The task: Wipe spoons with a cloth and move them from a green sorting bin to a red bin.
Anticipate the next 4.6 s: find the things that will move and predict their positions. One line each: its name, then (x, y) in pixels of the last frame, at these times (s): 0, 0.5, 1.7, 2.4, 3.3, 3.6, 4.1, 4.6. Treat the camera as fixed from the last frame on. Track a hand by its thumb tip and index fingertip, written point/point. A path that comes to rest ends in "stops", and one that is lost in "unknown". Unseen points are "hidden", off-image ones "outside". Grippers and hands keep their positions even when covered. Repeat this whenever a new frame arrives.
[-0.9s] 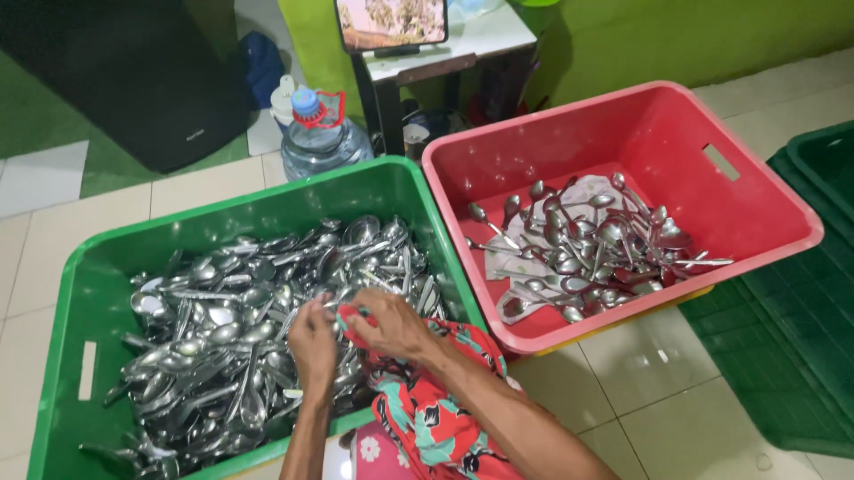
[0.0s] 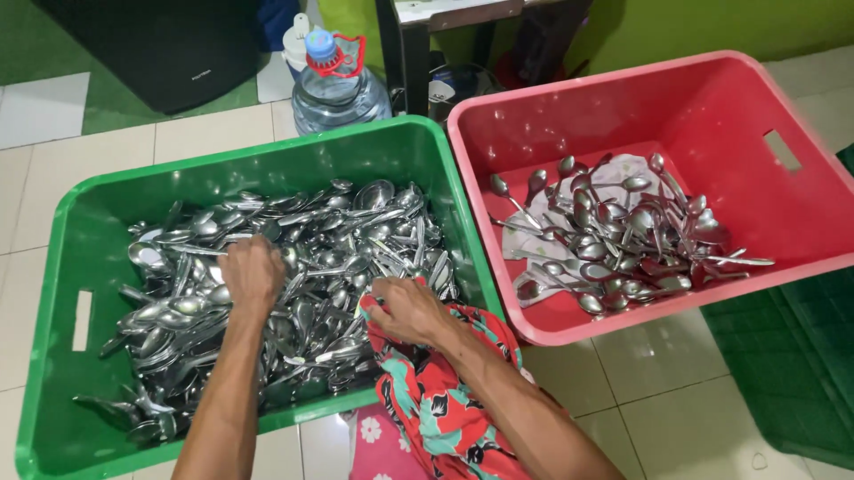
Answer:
red patterned cloth: (440, 393) (439, 380) (447, 377) (442, 384) (442, 376) (438, 373) (443, 364) (443, 366)
metal spoon: hidden hidden (146, 258) (292, 241) (374, 262) (374, 255) (362, 248) (374, 254)
left hand: (272, 254)/(267, 250) (276, 251)/(280, 240) (128, 278)/(123, 290) (294, 282)/(298, 293) (371, 275)/(380, 285) (363, 278)/(378, 285) (353, 274)/(365, 275) (365, 277)/(379, 289)
right hand: (374, 308)/(376, 301) (373, 303)/(376, 295) (374, 306)/(379, 299) (373, 303)/(375, 296) (387, 252)/(390, 243) (398, 236)/(406, 224) (407, 225)/(413, 210) (399, 223)/(392, 215)

